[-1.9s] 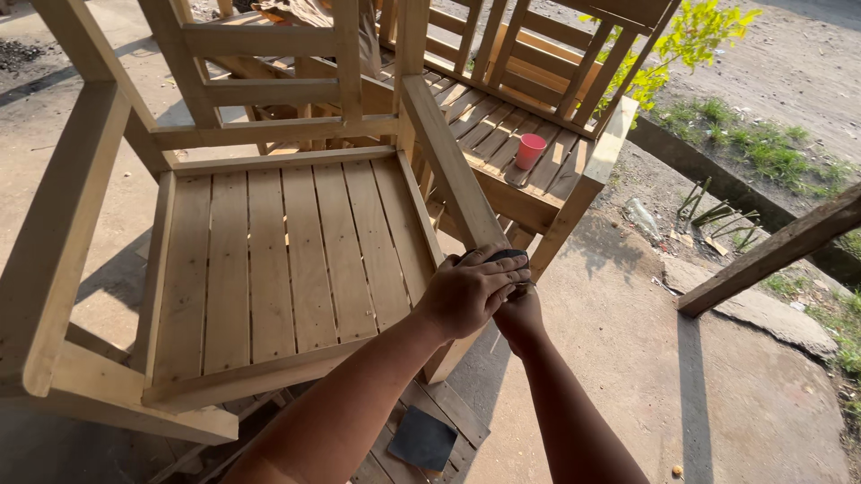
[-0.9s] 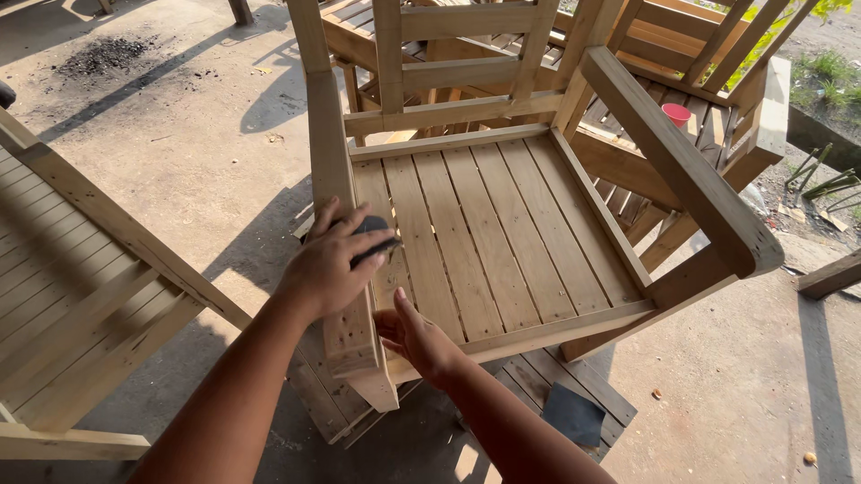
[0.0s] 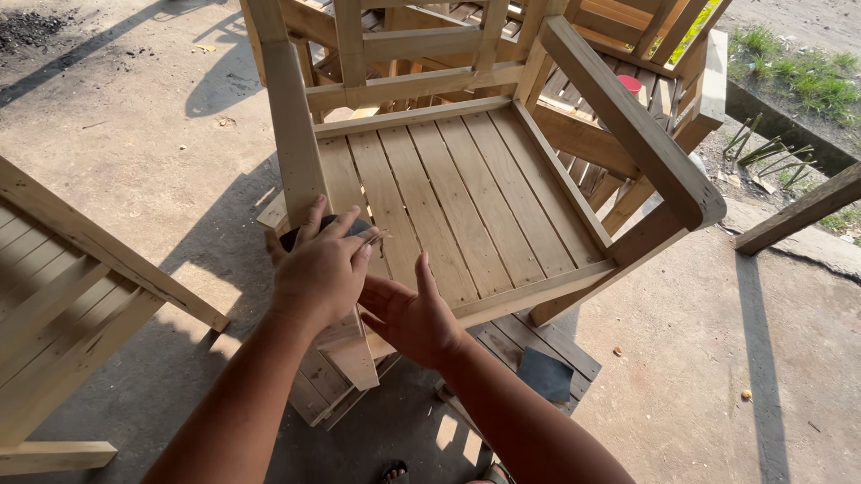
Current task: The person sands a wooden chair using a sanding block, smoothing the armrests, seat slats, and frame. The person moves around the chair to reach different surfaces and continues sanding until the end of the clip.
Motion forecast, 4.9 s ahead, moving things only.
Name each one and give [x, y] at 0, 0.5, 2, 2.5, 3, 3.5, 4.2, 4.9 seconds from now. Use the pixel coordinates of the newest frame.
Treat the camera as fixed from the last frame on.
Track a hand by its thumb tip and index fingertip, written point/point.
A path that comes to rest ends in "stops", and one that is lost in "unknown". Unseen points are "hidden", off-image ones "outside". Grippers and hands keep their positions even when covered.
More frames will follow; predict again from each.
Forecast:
black sandpaper sanding block: [330, 234] [418, 275] [529, 277] [527, 277] [521, 282] [517, 267] [509, 224] [498, 205]
left hand: [362, 251]/[368, 237] [441, 280]/[442, 258] [536, 301]/[555, 295] [537, 303]/[554, 298] [530, 302]/[546, 294] [523, 293]/[543, 274] [531, 236]/[542, 221] [524, 211]/[527, 201]
right hand: [424, 257]/[353, 277] [543, 289]/[540, 280] [587, 253]/[596, 230] [576, 251]/[588, 229] [560, 250]/[582, 226] [544, 256]/[575, 233] stops

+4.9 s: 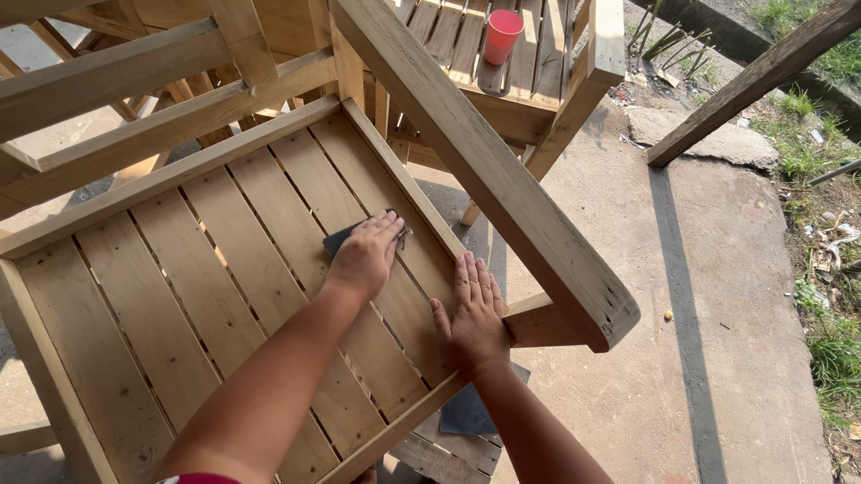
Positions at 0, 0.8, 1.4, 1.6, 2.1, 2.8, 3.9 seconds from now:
black sandpaper sanding block: [361, 238] [373, 306] [363, 288] [351, 248] [313, 219] [336, 264] [179, 291]
left hand: [395, 239]/[399, 220] [399, 323]/[413, 294] [392, 298]/[399, 262] [381, 252]/[390, 223] [350, 217]/[352, 192] [370, 275]/[369, 235] [208, 270]/[191, 246]
right hand: [435, 300]/[465, 258] [432, 301]/[443, 265] [432, 301]/[444, 264] [433, 302]/[445, 265] [437, 299]/[449, 264] [444, 297]/[453, 263] [444, 290]/[452, 256]

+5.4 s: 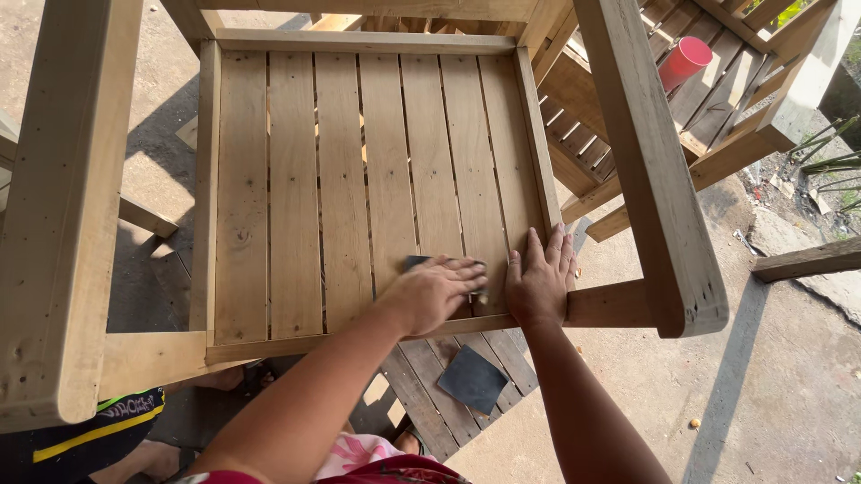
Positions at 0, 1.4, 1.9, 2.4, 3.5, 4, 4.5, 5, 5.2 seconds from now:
black sandpaper sanding block: [445, 274] [368, 298] [369, 298] [383, 298] [385, 296] [443, 286] [502, 278] stops
left hand: [461, 298]/[479, 281] [390, 330]/[401, 318] [389, 335]/[400, 319] [404, 340]/[411, 320] [405, 340]/[411, 316] [465, 336]/[472, 308] [527, 332]/[528, 304] [533, 325]/[536, 299] [522, 324]/[528, 299]
right hand: [515, 252]/[535, 227] [517, 248]/[531, 227] [515, 249]/[530, 227] [517, 248]/[530, 227] [522, 249]/[530, 227] [562, 274]/[560, 240] [573, 286]/[557, 249] [567, 280]/[553, 246] [567, 278]/[562, 246]

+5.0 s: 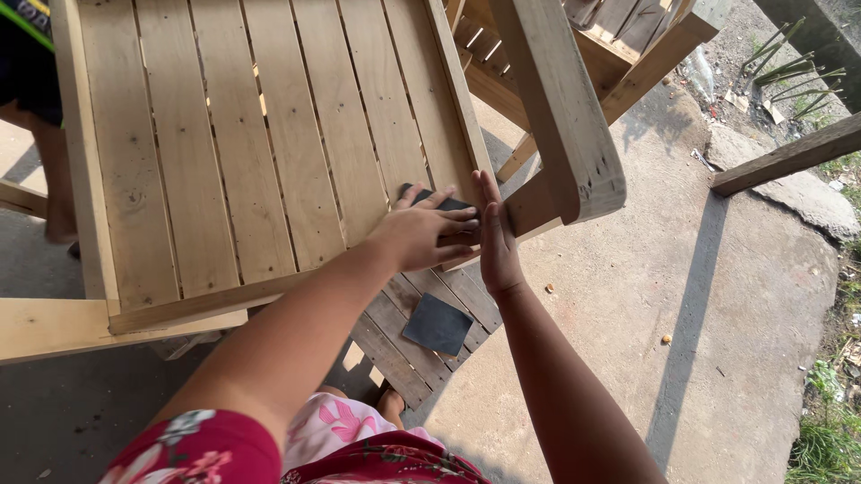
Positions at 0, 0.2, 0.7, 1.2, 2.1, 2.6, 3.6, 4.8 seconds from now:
black sandpaper sanding block: [440, 210] [435, 213] [246, 259] [297, 245] [291, 270] [431, 244] [634, 162] outside
left hand: [470, 255]/[474, 231] [460, 256]/[467, 233] [291, 292]/[298, 267] [333, 279]/[338, 261] [308, 308]/[330, 281] [455, 274]/[472, 258] [606, 148]/[615, 151] outside
right hand: [495, 203]/[483, 173] [497, 201]/[493, 172] [429, 203]/[451, 178] [443, 201]/[460, 179] [468, 200]/[459, 182] [497, 233]/[479, 221] [653, 177]/[644, 147] outside

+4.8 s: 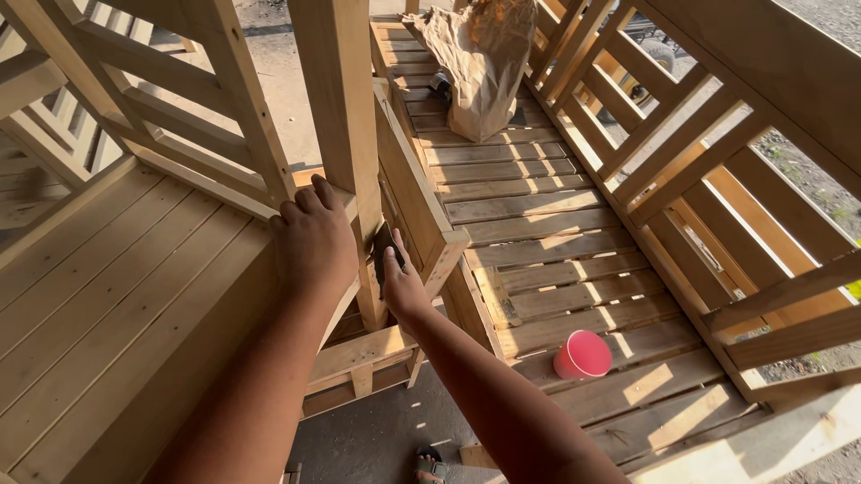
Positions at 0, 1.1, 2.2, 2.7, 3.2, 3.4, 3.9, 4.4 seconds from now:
black sandpaper sanding block: [383, 253] [378, 189] [376, 193] [382, 208] [379, 205] [388, 197] [387, 207] [385, 226]
left hand: [330, 222]/[310, 174] [316, 227]/[297, 192] [314, 221]/[296, 191] [319, 222]/[299, 191] [325, 219]/[303, 190] stops
right hand: [387, 246]/[393, 224] [375, 180]/[373, 177] [377, 197]/[354, 214] [380, 196]/[370, 178] [385, 199]/[379, 178] [386, 194]/[367, 188] [388, 192]/[377, 174] [385, 212]/[382, 189]

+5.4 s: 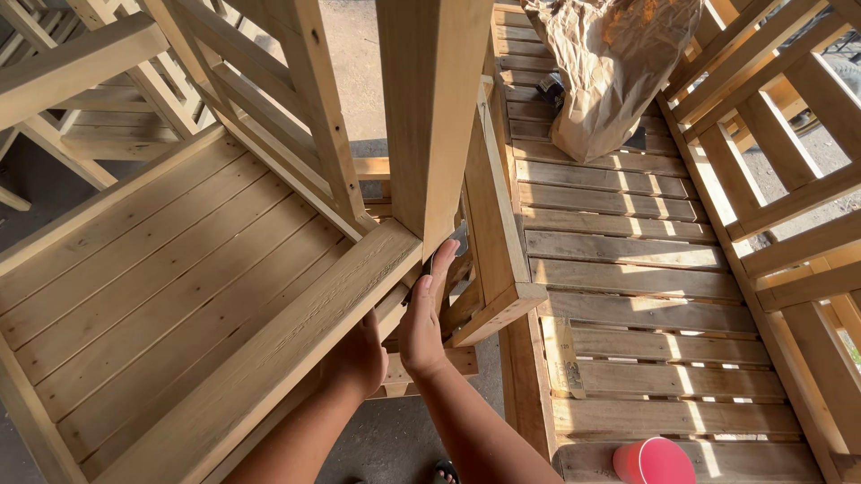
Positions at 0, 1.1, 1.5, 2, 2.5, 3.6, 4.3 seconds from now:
black sandpaper sanding block: [430, 269] [424, 306] [433, 299] [409, 322] [408, 316] [415, 300] [414, 315]
left hand: [378, 345]/[362, 298] [383, 322]/[376, 284] [382, 331]/[371, 291] [383, 338]/[370, 295] [381, 342]/[368, 290] [390, 325]/[383, 314] [380, 324]/[375, 296]
right hand: [424, 281]/[448, 250] [446, 281]/[439, 278] [436, 294]/[432, 290] [445, 294]/[406, 290] [440, 299]/[409, 288] [466, 269]/[409, 263] [464, 279]/[412, 281]

